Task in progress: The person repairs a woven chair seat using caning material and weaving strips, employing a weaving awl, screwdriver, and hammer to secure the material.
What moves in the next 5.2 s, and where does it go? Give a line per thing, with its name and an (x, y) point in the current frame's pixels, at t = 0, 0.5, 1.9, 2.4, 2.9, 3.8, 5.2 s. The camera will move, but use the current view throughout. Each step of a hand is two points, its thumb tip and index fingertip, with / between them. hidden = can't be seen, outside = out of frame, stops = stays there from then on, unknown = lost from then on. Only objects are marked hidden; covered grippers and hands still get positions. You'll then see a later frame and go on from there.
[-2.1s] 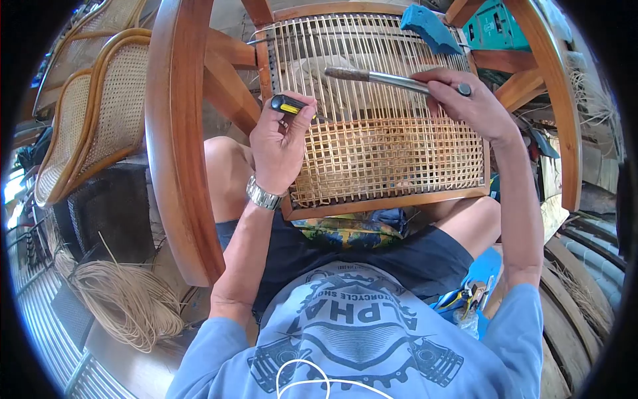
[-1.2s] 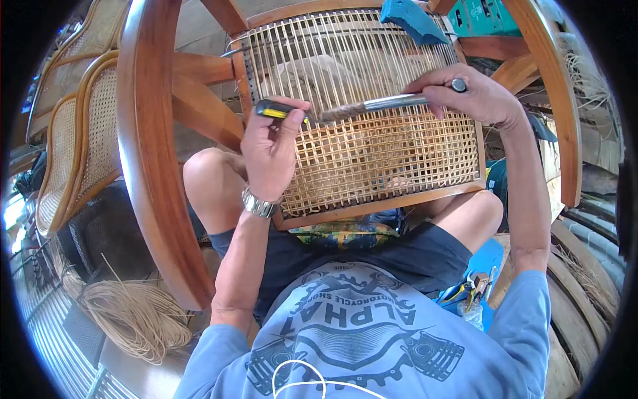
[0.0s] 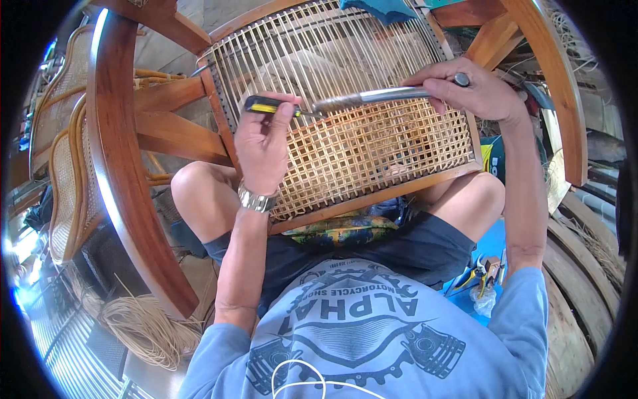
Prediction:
black and yellow screwdriver: (273, 107) (304, 83) (321, 84) (311, 73) (318, 90) (352, 107) (234, 264)
metal-handled hammer: (389, 96) (468, 117) (445, 148) (413, 138) (433, 152) (431, 163) (544, 213)
left hand: (291, 105)/(290, 101) (322, 91)/(318, 83) (345, 96)/(327, 90) (332, 84)/(318, 79) (335, 103)/(326, 95) (366, 121)/(356, 112) (233, 258)/(241, 252)
right hand: (428, 78)/(409, 72) (504, 152)/(489, 133) (464, 181)/(453, 158) (435, 170)/(422, 151) (454, 183)/(444, 163) (449, 192)/(437, 175) (536, 241)/(538, 224)

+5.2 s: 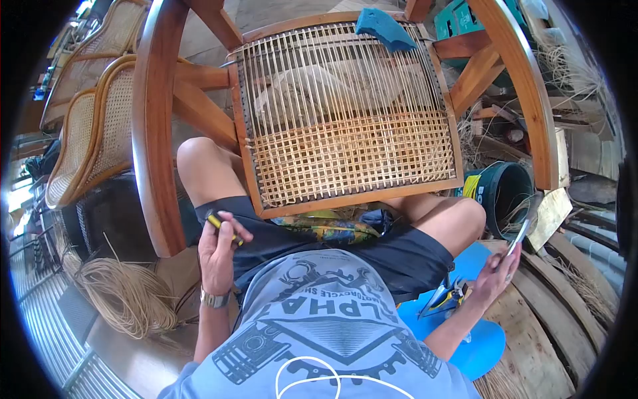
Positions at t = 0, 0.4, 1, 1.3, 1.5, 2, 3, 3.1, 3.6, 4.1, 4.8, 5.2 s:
black and yellow screwdriver: (225, 227) (159, 252) (143, 222) (138, 208) (139, 207) (276, 223) (196, 187) (207, 183) (197, 209) (198, 219) (209, 227) (211, 226)
metal-handled hammer: (521, 231) (574, 158) (562, 120) (563, 138) (559, 153) (334, 196) (222, 205) (234, 202) (224, 226) (224, 233) (229, 237) (232, 236)
blue sponge cloth: (384, 29) (384, 29) (384, 29) (384, 29) (384, 29) (384, 29) (317, 120) (303, 164) (428, 152) (417, 117) (376, 32) (293, 30)
left hand: (226, 221)/(233, 218) (136, 242)/(148, 229) (114, 225)/(129, 206) (113, 208)/(126, 192) (116, 207)/(132, 192) (294, 211)/(298, 185) (209, 175)/(220, 172) (221, 170)/(232, 166) (210, 199)/(214, 187) (205, 209)/(215, 199) (222, 215)/(232, 209) (225, 215)/(235, 209)
right hand: (512, 257)/(515, 242) (568, 181)/(566, 165) (562, 155)/(562, 126) (556, 182)/(560, 152) (548, 195)/(554, 169) (353, 248)/(337, 233) (329, 134)/(318, 113) (322, 175)/(311, 152) (425, 163)/(433, 150) (415, 131)/(417, 114) (363, 42)/(393, 31) (302, 29)/(297, 30)

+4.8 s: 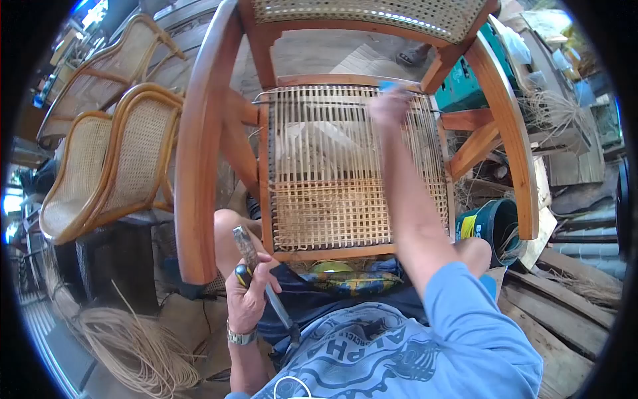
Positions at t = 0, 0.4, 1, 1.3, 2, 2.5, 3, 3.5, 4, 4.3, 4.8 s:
black and yellow screwdriver: (244, 276) (246, 276) (282, 266) (265, 281) (237, 285) (293, 252) (315, 224) (332, 147) (355, 150) (366, 151) (362, 152)
metal-handled hammer: (267, 287) (271, 286) (308, 284) (294, 293) (265, 293) (322, 264) (460, 251) (449, 251) (427, 229) (411, 213) (424, 213)
blue sponge cloth: (389, 89) (323, 81) (347, 234) (455, 223) (357, 110) (407, 101) stops
left hand: (261, 263)/(269, 258) (265, 264)/(272, 258) (302, 259)/(299, 240) (282, 267)/(287, 254) (253, 271)/(259, 263) (318, 241)/(323, 236) (316, 209)/(322, 208) (349, 153)/(337, 144) (372, 158)/(355, 147) (380, 165)/(365, 153) (378, 166)/(364, 152)
right hand: (377, 97)/(403, 87) (330, 82)/(324, 82) (357, 248)/(346, 233) (466, 231)/(461, 217) (372, 121)/(358, 104) (362, 254)/(341, 224) (471, 279)/(459, 262) (451, 279)/(452, 259) (433, 252)/(431, 231) (421, 232)/(419, 217) (429, 236)/(423, 221)

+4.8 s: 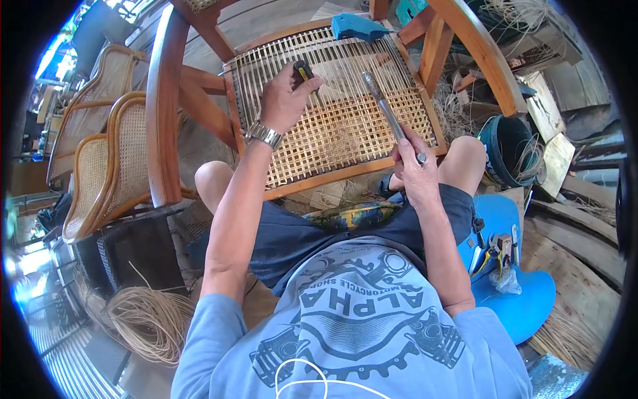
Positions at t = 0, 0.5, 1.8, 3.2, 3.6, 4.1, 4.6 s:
black and yellow screwdriver: (305, 74) (302, 69) (310, 75) (320, 90) (327, 98) (326, 103) (327, 112)
metal-handled hammer: (391, 118) (375, 122) (380, 117) (392, 140) (398, 141) (397, 152) (396, 155)
left hand: (323, 81)/(310, 75) (318, 76)/(306, 74) (324, 81)/(313, 75) (331, 100)/(324, 94) (339, 109)/(328, 100) (340, 114)/(327, 105) (338, 123)/(327, 116)
right hand: (401, 139)/(395, 128) (385, 144)/(379, 130) (394, 135)/(386, 125) (405, 161)/(396, 150) (417, 165)/(407, 152) (417, 173)/(406, 160) (414, 180)/(403, 165)

